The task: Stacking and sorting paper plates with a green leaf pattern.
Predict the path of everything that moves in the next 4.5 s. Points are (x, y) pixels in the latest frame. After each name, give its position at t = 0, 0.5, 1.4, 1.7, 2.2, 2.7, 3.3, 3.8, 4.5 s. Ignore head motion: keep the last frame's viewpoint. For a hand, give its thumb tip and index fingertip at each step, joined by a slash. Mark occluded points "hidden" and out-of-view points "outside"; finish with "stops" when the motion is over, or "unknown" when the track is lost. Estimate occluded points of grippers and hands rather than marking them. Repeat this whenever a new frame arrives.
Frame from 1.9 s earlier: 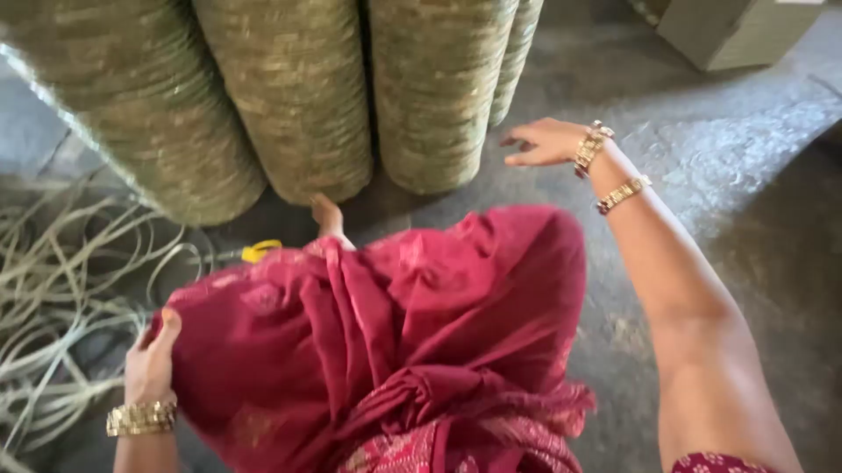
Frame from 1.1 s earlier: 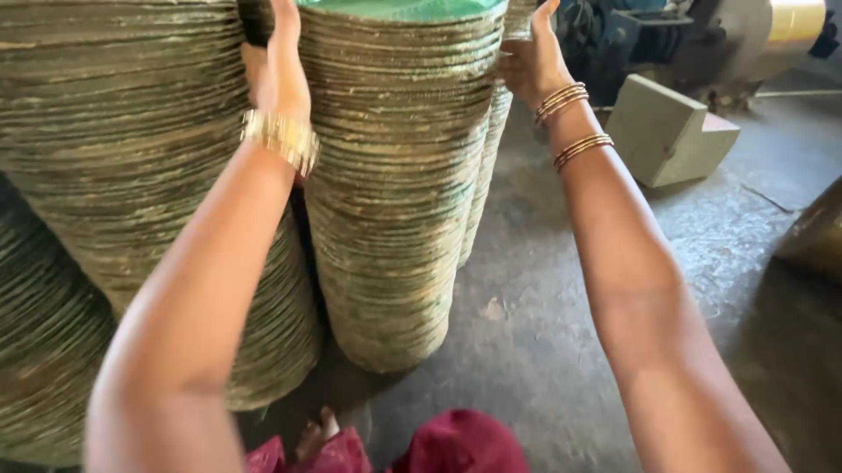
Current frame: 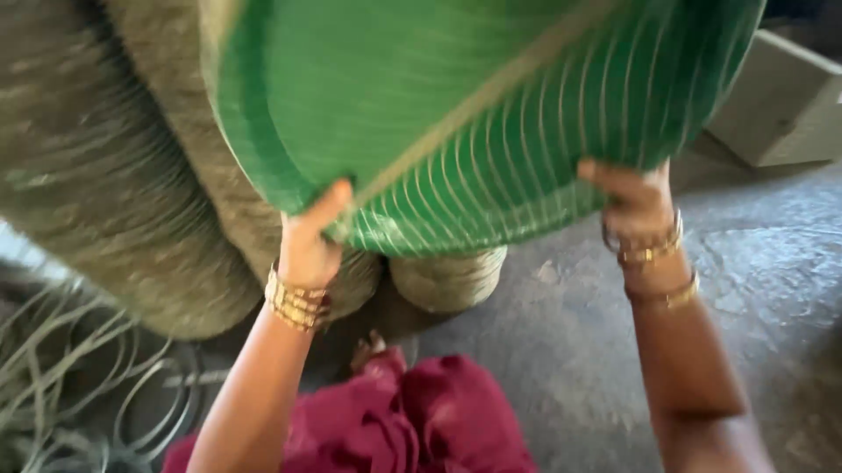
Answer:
stack of green leaf-pattern paper plates: (474, 112) (391, 365) (394, 367) (386, 357) (381, 356) (384, 360) (383, 381) (383, 382) (380, 394)
left hand: (343, 197)/(328, 159) (346, 417)/(308, 370) (345, 418)/(310, 361) (338, 407)/(308, 364) (331, 408)/(302, 367) (330, 402)/(304, 368) (327, 406)/(302, 368) stops
right hand: (582, 174)/(581, 163) (458, 392)/(459, 326) (470, 380)/(452, 325) (446, 387)/(460, 347) (455, 407)/(459, 404) (463, 412)/(473, 385) (457, 435)/(451, 419) (456, 438)/(451, 417) (449, 447)/(444, 416)

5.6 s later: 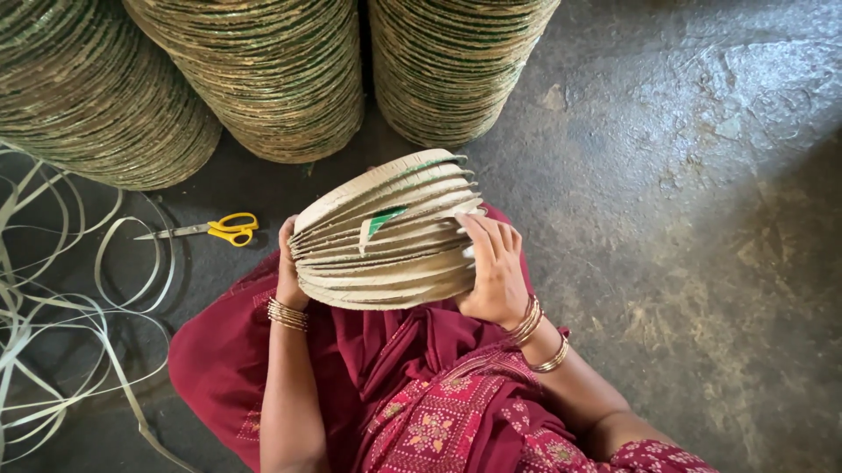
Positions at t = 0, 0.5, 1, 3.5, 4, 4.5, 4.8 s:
stack of green leaf-pattern paper plates: (387, 231) (382, 235) (384, 237) (707, 277) stops
stack of green leaf-pattern paper plates: hidden hidden hidden hidden hidden outside (415, 53)
thin bunch of green leaf-pattern paper plates: hidden hidden hidden (298, 203) (306, 202) (351, 196) (402, 246)
left hand: (327, 253)/(296, 216) (325, 255)/(297, 219) (329, 297)/(300, 222) (261, 249)/(254, 244) (266, 247)/(256, 239) (311, 246)/(300, 232) (325, 232)/(327, 220)

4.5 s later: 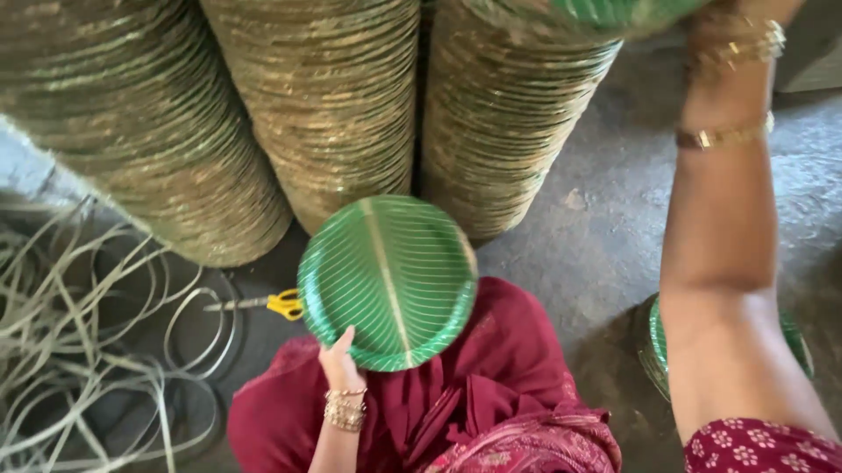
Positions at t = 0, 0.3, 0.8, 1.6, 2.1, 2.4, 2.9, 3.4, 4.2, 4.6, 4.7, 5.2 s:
stack of green leaf-pattern paper plates: (605, 13) (450, 170) (431, 316) (421, 319) (430, 330) (435, 340) (434, 342) (435, 343) stops
thin bunch of green leaf-pattern paper plates: (388, 282) (432, 330) hidden hidden hidden hidden hidden hidden hidden hidden hidden hidden
left hand: (350, 328)/(340, 315) (362, 316)/(363, 304) (336, 339)/(350, 304) (364, 368)/(324, 334) (359, 376)/(327, 346) (364, 382)/(330, 353) (362, 382)/(330, 354) (365, 384)/(331, 354) stops
right hand: outside (564, 185)/(567, 183) (506, 319)/(507, 271) (491, 333)/(511, 318) (502, 364)/(512, 365) (502, 369)/(510, 363) (498, 369)/(508, 380) (494, 372)/(508, 382) (492, 372)/(506, 367) (496, 375)/(500, 375) (497, 375)/(498, 375) (495, 380)/(506, 383)

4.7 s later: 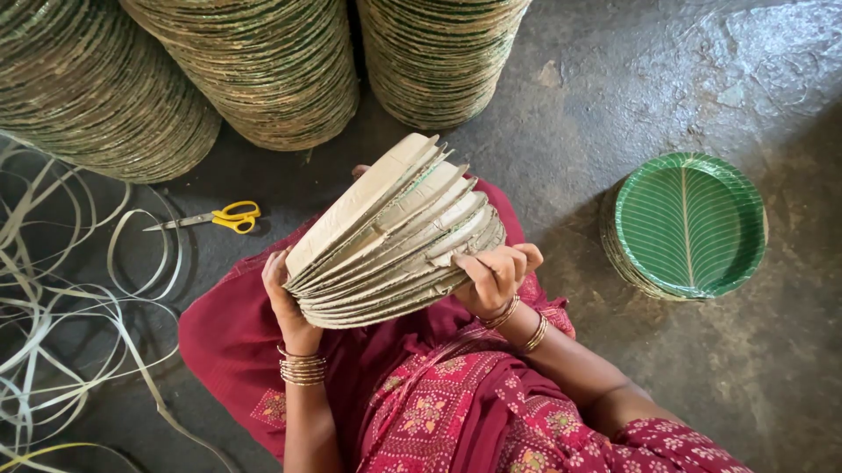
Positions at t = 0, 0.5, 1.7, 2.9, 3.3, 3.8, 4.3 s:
stack of green leaf-pattern paper plates: (393, 234) (393, 238) (381, 240) (348, 252) (340, 258) (336, 257) (340, 273)
left hand: (324, 280)/(285, 253) (328, 283)/(286, 256) (329, 287)/(287, 261) (328, 286)/(286, 259) (329, 289)/(286, 263) (327, 288)/(288, 262) (344, 311)/(288, 263)
right hand: (456, 258)/(457, 259) (452, 263)/(463, 265) (447, 278)/(458, 244) (439, 278)/(428, 223) (458, 272)/(430, 228) (463, 268)/(425, 225) (468, 288)/(427, 225)

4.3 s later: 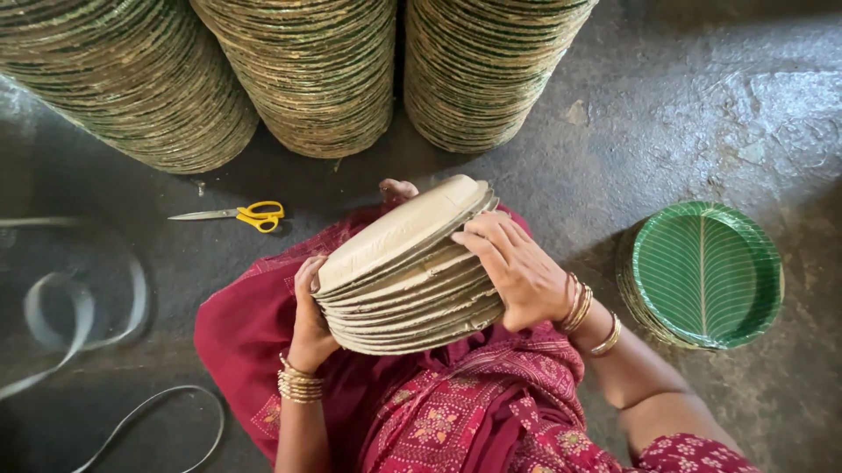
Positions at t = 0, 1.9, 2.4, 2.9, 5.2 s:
stack of green leaf-pattern paper plates: (410, 267) (833, 452) (798, 423) stops
stack of green leaf-pattern paper plates: hidden hidden outside outside (478, 211)
thin bunch of green leaf-pattern paper plates: hidden hidden (380, 226) (428, 253) hidden
right hand: (493, 302)/(463, 237) (737, 441)/(729, 462) (616, 262)/(650, 255) outside unknown

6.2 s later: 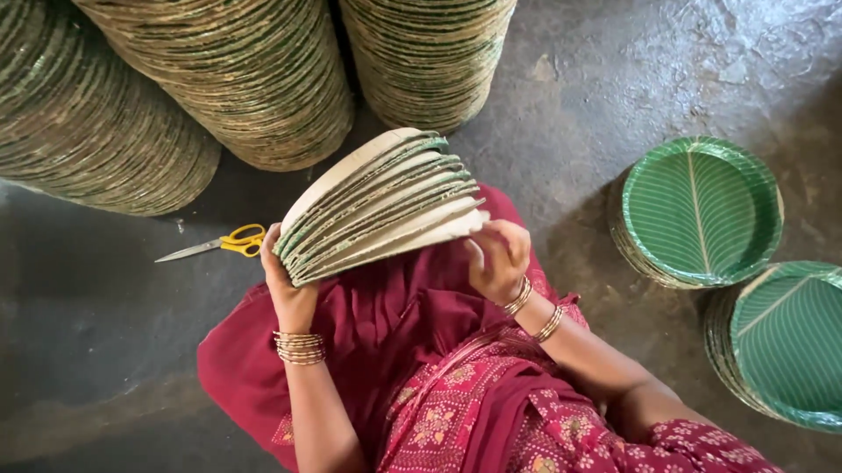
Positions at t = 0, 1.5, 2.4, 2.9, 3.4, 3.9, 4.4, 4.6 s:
stack of green leaf-pattern paper plates: (379, 208) (378, 229) (376, 235) (376, 240) (376, 241) (372, 244) stops
left hand: (320, 258)/(279, 226) (322, 272)/(277, 244) (322, 274)/(278, 245) (324, 277)/(279, 248) stops
right hand: (474, 238)/(477, 231) (461, 257)/(453, 249) (458, 264)/(446, 245) (450, 279)/(440, 234) (455, 274)/(436, 240) (450, 280)/(430, 226) (451, 279)/(424, 237) (450, 280)/(423, 238)

